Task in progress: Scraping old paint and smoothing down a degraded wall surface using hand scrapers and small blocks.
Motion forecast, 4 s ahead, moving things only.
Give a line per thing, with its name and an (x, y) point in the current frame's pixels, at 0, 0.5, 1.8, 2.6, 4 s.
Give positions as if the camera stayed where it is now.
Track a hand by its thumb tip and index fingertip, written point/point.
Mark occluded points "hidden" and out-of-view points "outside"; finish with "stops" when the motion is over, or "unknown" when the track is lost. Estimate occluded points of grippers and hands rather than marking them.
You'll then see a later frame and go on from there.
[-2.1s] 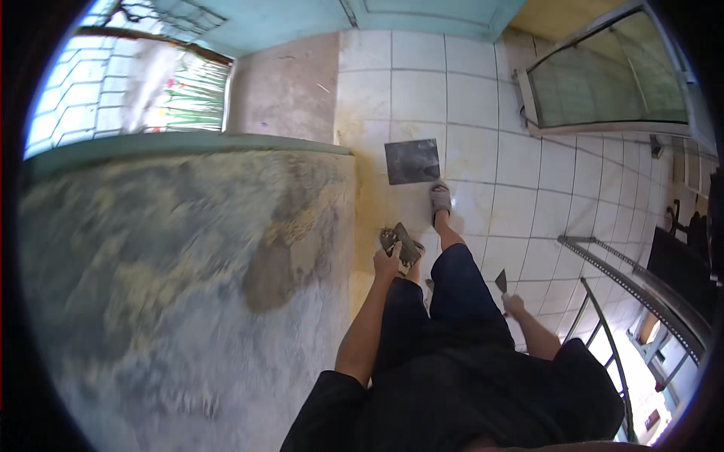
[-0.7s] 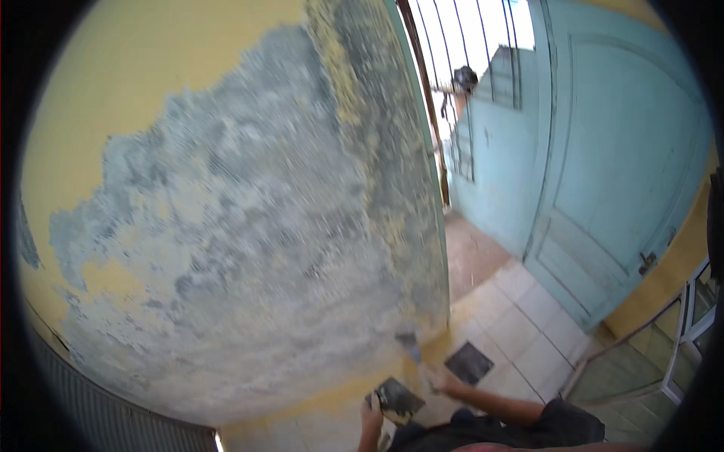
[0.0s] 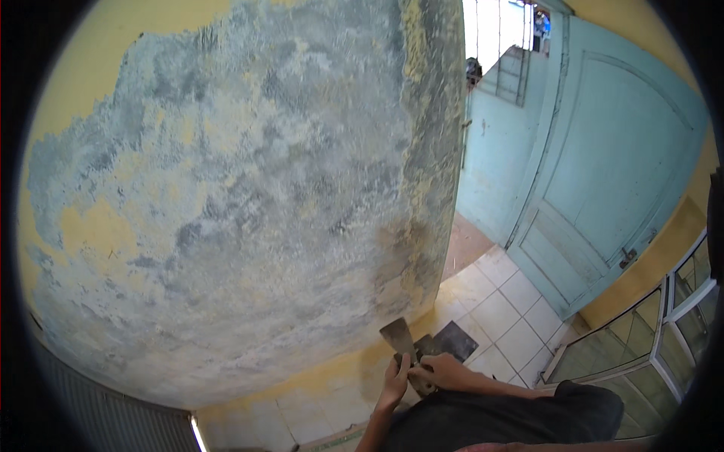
metal scraper with pale handle: (403, 346) (416, 340) (417, 403) (427, 369) (436, 304)
worn dark sandpaper piece: (421, 368) (433, 354) (427, 419) (421, 393) (420, 314)
left hand: (405, 356)/(411, 357) (420, 348)/(423, 345) (439, 413)/(413, 407) (418, 394)/(410, 383) (406, 302)/(411, 307)
right hand: (412, 372)/(428, 370) (433, 361)/(442, 354) (421, 403)/(433, 396) (423, 364)/(423, 364) (437, 292)/(432, 298)

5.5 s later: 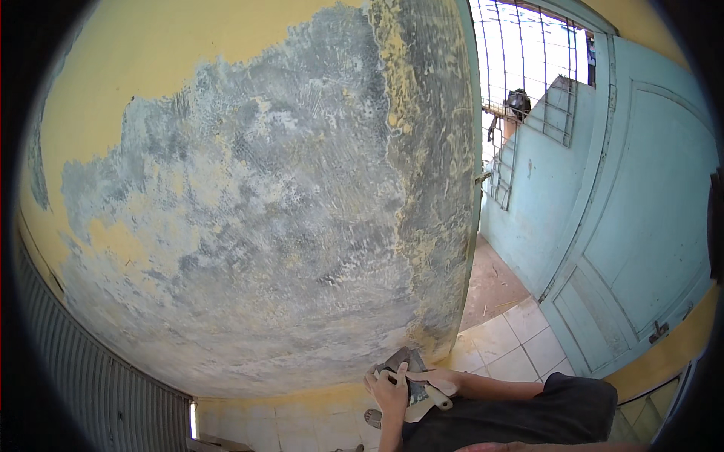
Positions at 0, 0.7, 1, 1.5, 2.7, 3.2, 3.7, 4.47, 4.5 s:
metal scraper with pale handle: (425, 382) (441, 367) (422, 395) (381, 370) (338, 381) (363, 356) (352, 365) (359, 360) (358, 360)
worn dark sandpaper piece: (402, 379) (430, 353) (415, 360) (427, 345) (486, 133) (380, 32) (381, 23) outside (378, 7)
left hand: (406, 366)/(392, 378) (451, 377)/(434, 376) (432, 388)/(426, 392) (386, 394)/(384, 395) (339, 393)/(346, 406) (361, 370)/(366, 384) (352, 379)/(357, 395) (358, 374)/(361, 390) (358, 374)/(361, 390)
right hand: (409, 374)/(405, 380) (437, 346)/(429, 349) (427, 345)/(411, 353) (439, 332)/(425, 335) (473, 144)/(484, 125) (370, 54)/(366, 15) (371, 41)/(371, 8) (371, 12)/outside (368, 26)/outside

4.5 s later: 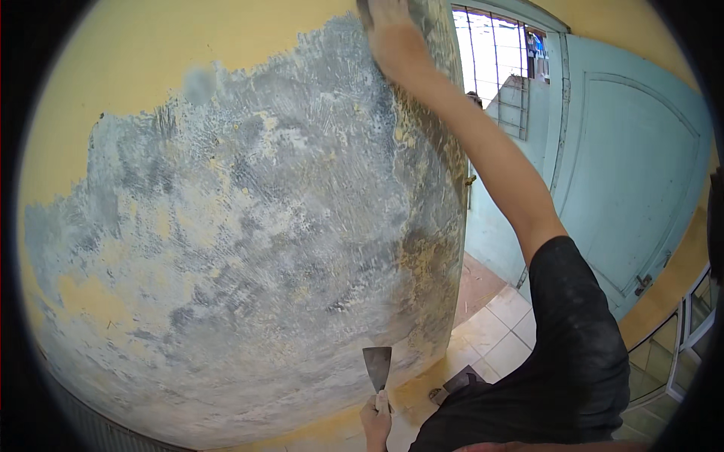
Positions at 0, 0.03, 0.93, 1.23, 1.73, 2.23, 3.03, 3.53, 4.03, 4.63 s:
worn dark sandpaper piece: (379, 11) (377, 20) (388, 9) outside hidden hidden (379, 30) (383, 24) (382, 26) outside
right hand: (368, 25)/outside (366, 39)/(370, 5) (369, 22)/outside outside outside outside (368, 54)/(372, 18) (369, 42)/(374, 13) (373, 42)/(376, 15) outside

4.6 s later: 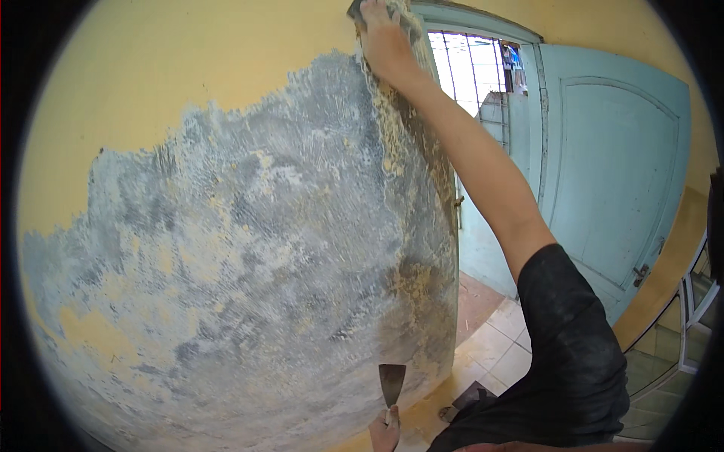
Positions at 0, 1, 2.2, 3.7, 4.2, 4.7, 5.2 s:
metal scraper with pale handle: (391, 395) (393, 396) (389, 393) (399, 387) stops
worn dark sandpaper piece: (371, 11) (370, 11) (366, 47) (370, 58) (372, 45) stops
left hand: (393, 406)/(393, 418) (394, 407)/(390, 417) (395, 405)/(395, 420) (403, 398)/(404, 414) stops
right hand: (359, 27)/outside (361, 18)/outside (357, 69)/(355, 41) (357, 83)/(355, 52) (357, 66)/(357, 37) (360, 59)/(357, 29) (360, 58)/(357, 29)

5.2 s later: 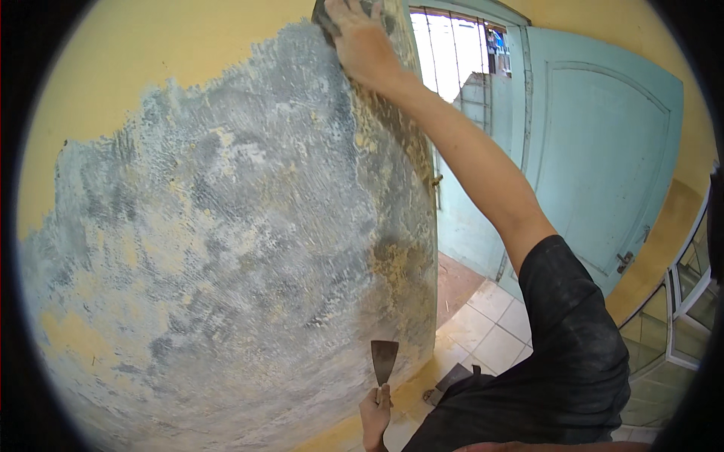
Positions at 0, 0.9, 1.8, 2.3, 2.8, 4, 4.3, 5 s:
worn dark sandpaper piece: (347, 16) (348, 16) (347, 17) (349, 21) (347, 23) outside (346, 16) outside
right hand: (334, 30)/outside (337, 40)/(330, 10) (338, 32)/(331, 3) (341, 40)/(334, 11) (347, 28)/outside outside (337, 37)/(328, 8) outside

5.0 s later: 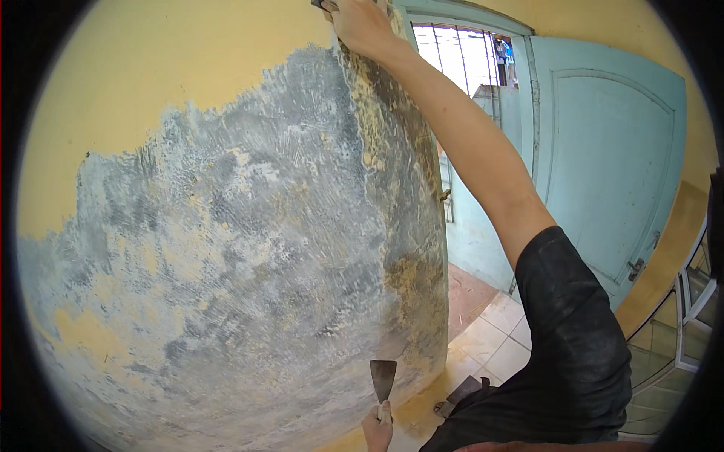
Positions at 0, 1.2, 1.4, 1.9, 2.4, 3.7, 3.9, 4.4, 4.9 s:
metal scraper with pale handle: (382, 391) (391, 386) (390, 388) (389, 394) (388, 392) (378, 436) (376, 446) (406, 443) (454, 398)
worn dark sandpaper piece: (327, 5) (352, 37) (336, 13) hidden hidden (424, 445) (429, 449) (464, 426) (500, 399)
left hand: (384, 403)/(384, 416) (395, 398)/(394, 413) (393, 399)/(390, 415) (393, 404)/(390, 420) (389, 403)/(390, 416) (410, 445)/(397, 449) outside (441, 434)/(436, 443) (484, 397)/(475, 406)
right hand: (333, 6)/outside (352, 61)/(335, 31) (337, 6)/outside outside (344, 2)/outside (419, 449)/(407, 443) outside/(414, 446) (460, 423)/(445, 426) (499, 388)/(484, 392)

